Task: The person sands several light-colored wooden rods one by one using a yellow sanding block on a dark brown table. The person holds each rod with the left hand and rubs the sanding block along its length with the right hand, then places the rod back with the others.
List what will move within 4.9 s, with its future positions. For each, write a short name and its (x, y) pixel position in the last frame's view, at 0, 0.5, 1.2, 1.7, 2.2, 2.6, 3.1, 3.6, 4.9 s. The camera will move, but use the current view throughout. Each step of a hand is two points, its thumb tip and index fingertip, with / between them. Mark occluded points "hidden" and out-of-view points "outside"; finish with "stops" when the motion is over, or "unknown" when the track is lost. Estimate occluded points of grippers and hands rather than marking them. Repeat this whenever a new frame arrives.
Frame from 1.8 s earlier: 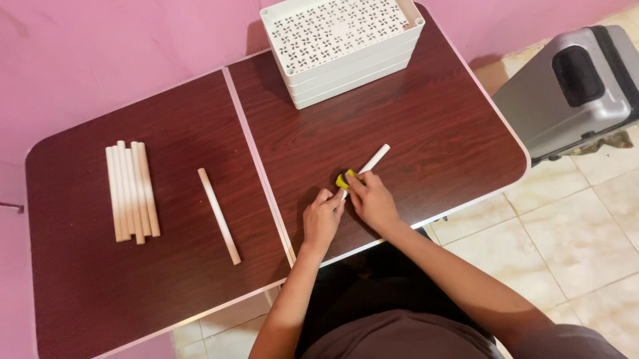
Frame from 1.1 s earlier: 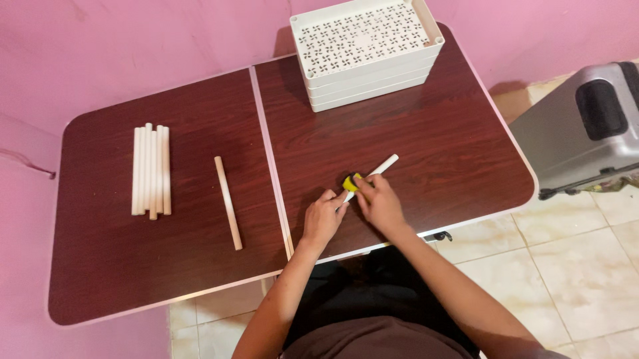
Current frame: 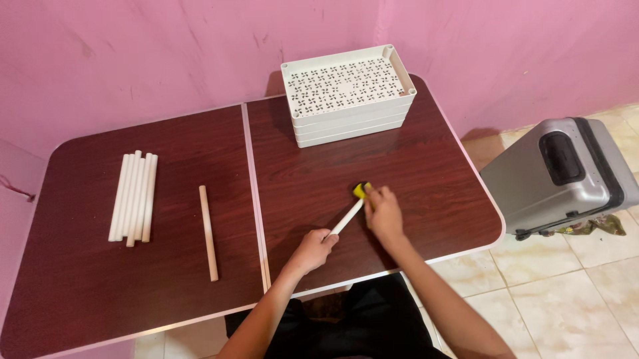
light-colored wooden rod: (341, 223) (349, 229) (349, 232) (346, 234) (345, 229) (346, 221) (342, 218) (344, 224) (356, 207)
yellow and black sanding block: (366, 197) (372, 200) (379, 192) (373, 197) (362, 207) (348, 227) (347, 220) (363, 199) (353, 218)
left hand: (336, 237)/(333, 248) (342, 246)/(341, 256) (337, 252)/(339, 262) (335, 253)/(337, 262) (332, 249)/(335, 260) (330, 244)/(335, 256) (328, 243)/(335, 253) (329, 245)/(337, 255) (338, 235)/(345, 240)
right hand: (367, 199)/(366, 185) (372, 201)/(371, 187) (381, 196)/(381, 181) (373, 202)/(372, 187) (366, 214)/(363, 200) (351, 233)/(348, 218) (352, 228)/(349, 214) (366, 208)/(365, 192) (354, 225)/(353, 210)

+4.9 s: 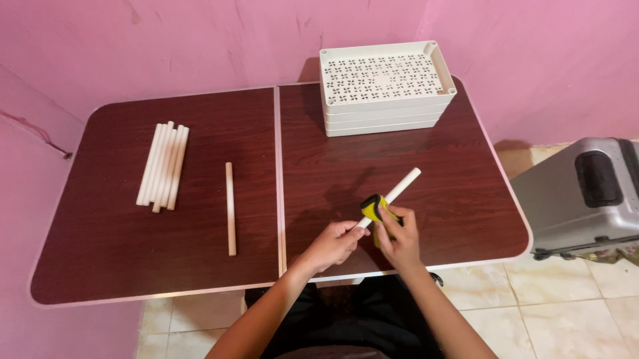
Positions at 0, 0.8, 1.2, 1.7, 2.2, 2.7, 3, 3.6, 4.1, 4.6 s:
light-colored wooden rod: (382, 204) (367, 213) (366, 213) (366, 202) (361, 201) (358, 202) (365, 200) (363, 203) (359, 196) (357, 192)
yellow and black sanding block: (379, 214) (410, 185) (378, 212) (366, 206) (383, 190) (387, 183) (362, 199) (394, 187) (379, 185) (351, 197)
left hand: (361, 230)/(368, 236) (354, 233)/(353, 219) (348, 228)/(350, 212) (343, 215)/(349, 203) (340, 216)/(343, 203) (342, 216)/(345, 204) (347, 215)/(349, 203) (347, 217)/(351, 205) (340, 211)/(347, 204) (338, 209)/(345, 203)
right hand: (379, 222)/(380, 207) (409, 186)/(414, 169) (377, 212)/(380, 196) (364, 206)/(367, 194) (379, 193)/(381, 181) (384, 186)/(386, 175) (363, 208)/(361, 193) (394, 192)/(394, 177) (379, 189)/(379, 176) (348, 201)/(349, 188)

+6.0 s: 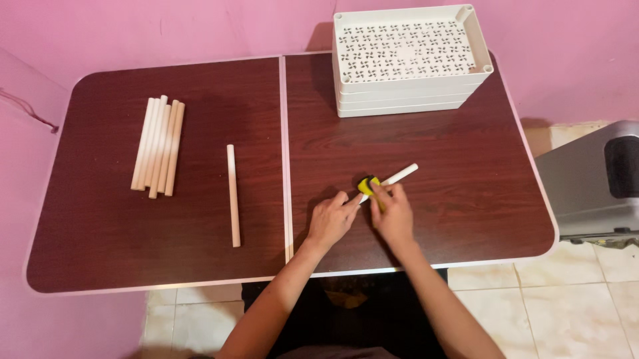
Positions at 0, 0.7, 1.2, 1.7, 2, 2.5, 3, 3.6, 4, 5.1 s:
light-colored wooden rod: (380, 186) (379, 184) (375, 191) (385, 207) (410, 199) (399, 207) (392, 231) (346, 200) (352, 215) (392, 213)
yellow and black sanding block: (372, 192) (373, 191) (408, 172) (429, 192) (405, 223) (404, 214) (455, 199) (362, 228) (411, 200) (423, 231)
left hand: (357, 205)/(363, 193) (360, 205)/(362, 192) (359, 207)/(361, 192) (369, 216)/(371, 207) (387, 226)/(392, 234) (378, 244)/(382, 252) (363, 262)/(369, 270) (329, 240)/(339, 233) (332, 249)/(342, 244) (363, 233)/(357, 230)
right hand: (373, 198)/(372, 183) (372, 199)/(373, 183) (406, 177)/(409, 163) (428, 194)/(433, 176) (406, 232)/(402, 211) (407, 224)/(410, 204) (456, 198)/(464, 181) (369, 230)/(364, 209) (408, 199)/(409, 179) (427, 240)/(419, 219)

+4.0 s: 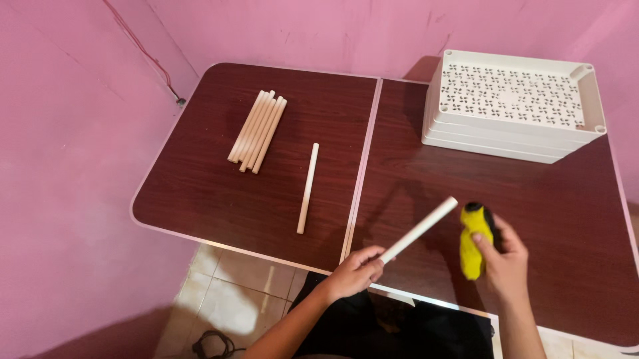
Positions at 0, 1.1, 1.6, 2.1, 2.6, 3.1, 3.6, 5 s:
light-colored wooden rod: (411, 236) (454, 244) (448, 228) (435, 225) (435, 223) (435, 223) (437, 222) (441, 221)
yellow and black sanding block: (476, 238) (485, 270) (433, 237) (488, 208) (442, 220) (468, 206) (472, 208) (442, 222)
left hand: (383, 263)/(394, 261) (420, 254)/(413, 251) (422, 241)/(415, 239) (416, 237)/(403, 240) (412, 237)/(401, 236) (414, 237)/(401, 238) (415, 236)/(404, 238) (418, 237)/(408, 234)
right hand: (474, 236)/(479, 218) (486, 280)/(482, 257) (433, 242)/(436, 224) (488, 209)/(494, 200) (440, 225)/(442, 211) (461, 210)/(464, 198) (475, 209)/(477, 198) (442, 225)/(449, 213)

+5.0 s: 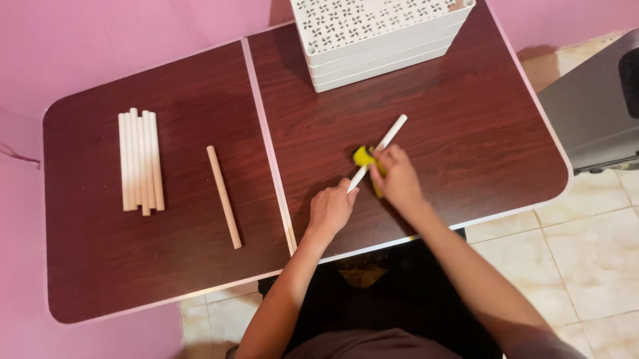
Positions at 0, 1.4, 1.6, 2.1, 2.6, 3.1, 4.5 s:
light-colored wooden rod: (370, 163) (367, 169) (366, 170) (372, 168) (373, 167) (370, 176) (368, 180)
yellow and black sanding block: (370, 165) (367, 170) (395, 137) (373, 170) (366, 179) (406, 141) (409, 134)
right hand: (372, 167)/(373, 153) (369, 175)/(367, 156) (396, 135)/(398, 121) (376, 173)/(374, 158) (368, 184)/(368, 168) (406, 142)/(410, 127) (409, 135)/(414, 122)

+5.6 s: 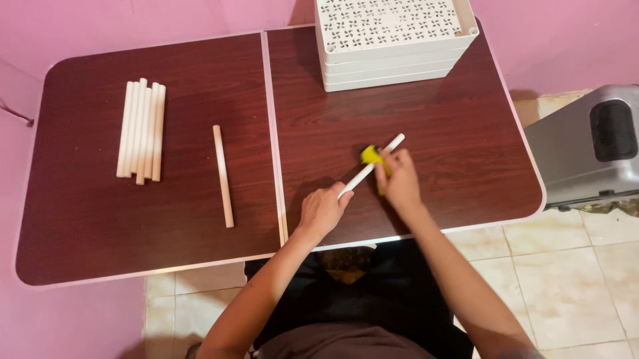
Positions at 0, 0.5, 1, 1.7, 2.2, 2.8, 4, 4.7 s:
yellow and black sanding block: (377, 163) (362, 179) (361, 191) (355, 177) (379, 136) (380, 138) (375, 162) (369, 154)
right hand: (378, 164)/(380, 150) (361, 180)/(365, 165) (361, 198)/(360, 179) (360, 183)/(360, 168) (382, 138)/(384, 126) (381, 140)/(383, 128) (377, 168)/(379, 151) (371, 157)/(372, 142)

